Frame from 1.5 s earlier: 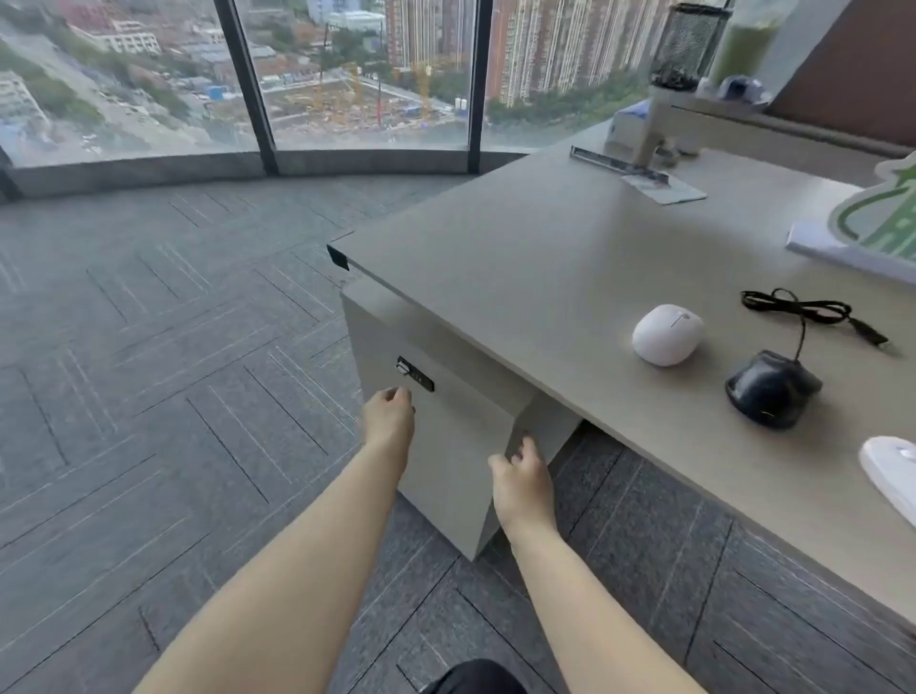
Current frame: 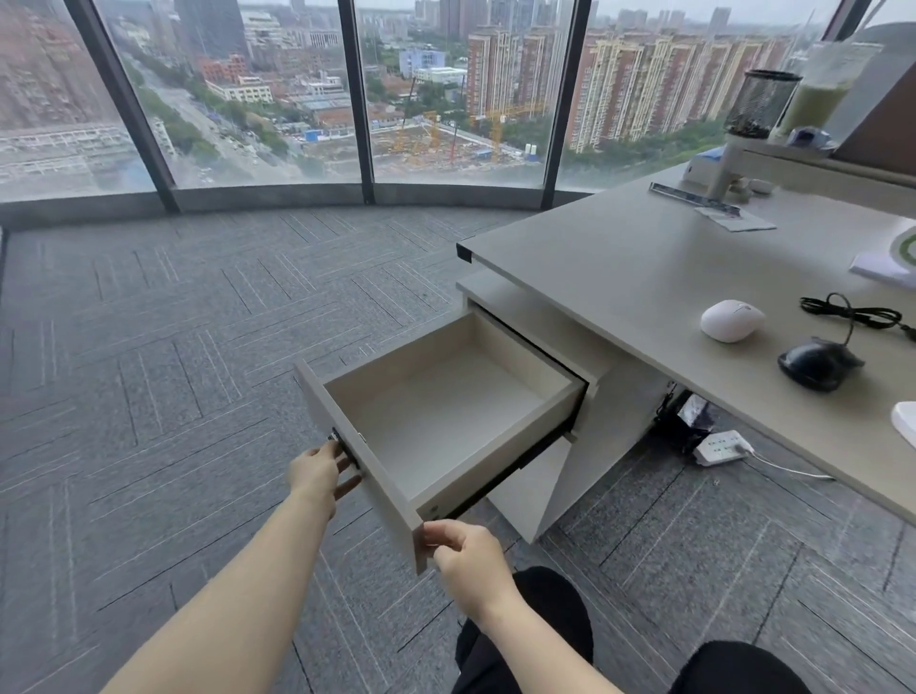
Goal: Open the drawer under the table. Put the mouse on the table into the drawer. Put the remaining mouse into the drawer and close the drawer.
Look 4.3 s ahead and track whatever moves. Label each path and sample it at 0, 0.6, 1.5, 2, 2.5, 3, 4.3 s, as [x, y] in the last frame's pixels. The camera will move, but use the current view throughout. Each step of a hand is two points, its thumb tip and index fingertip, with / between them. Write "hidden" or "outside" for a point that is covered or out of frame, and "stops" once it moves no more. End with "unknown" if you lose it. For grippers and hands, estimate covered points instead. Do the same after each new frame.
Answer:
rounded pinkish-white wireless mouse: [731, 321] [731, 321] [639, 264] [414, 287] [424, 396] hidden [427, 398]
black wired mouse: [819, 363] [819, 363] [799, 284] [583, 236] [498, 387] [500, 409] [500, 409]
flat white wireless mouse: [906, 422] [906, 422] [906, 422] [906, 422] hidden hidden [896, 391]
left hand: [337, 444]/[344, 445] [593, 323]/[598, 307] [645, 279]/[627, 251] [429, 296]/[406, 275] [432, 398]/[417, 385] [448, 351]/[444, 342] [890, 415]/[886, 377]
right hand: [441, 560]/[408, 540] [780, 368]/[768, 336] [783, 294]/[790, 261] [570, 251]/[571, 212] [497, 396]/[489, 382] [513, 364]/[507, 356] outside

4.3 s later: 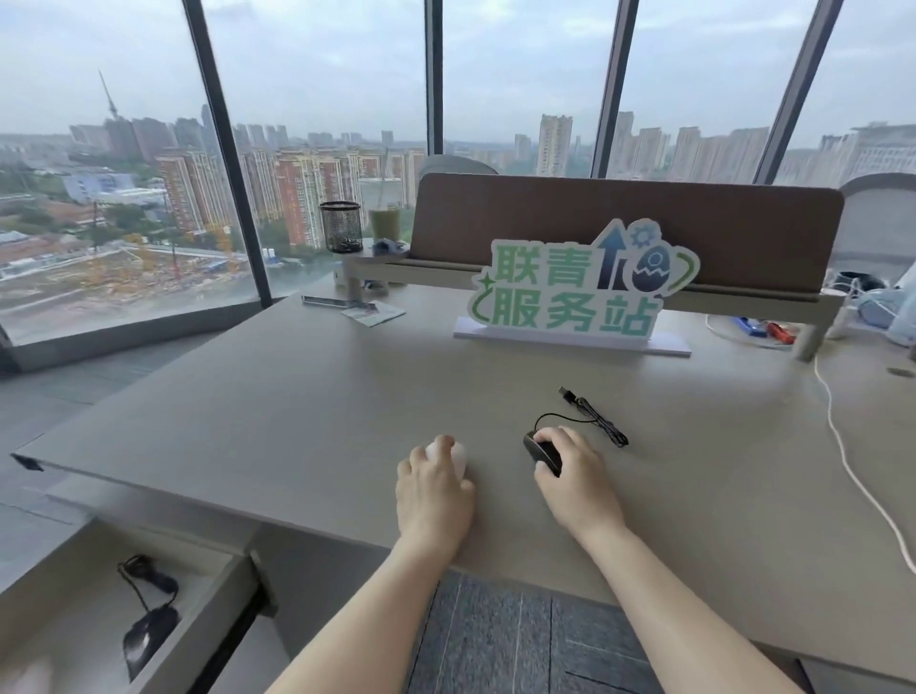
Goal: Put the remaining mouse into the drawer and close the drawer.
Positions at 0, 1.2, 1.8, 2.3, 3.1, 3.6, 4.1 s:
beige cabinet drawer: [107, 615] [107, 615] [107, 615] outside [119, 618] [171, 561] [179, 549]
flat white wireless mouse: [449, 459] outside outside outside outside hidden hidden
glossy black wired mouse: [544, 452] outside outside outside outside hidden hidden
left hand: [455, 479]/[449, 444] outside outside outside outside/[30, 689] [117, 581]/[151, 570] [139, 556]/[160, 554]
right hand: [543, 471]/[534, 447] outside outside outside outside/[183, 655] [223, 590]/[283, 542] [235, 570]/[274, 551]

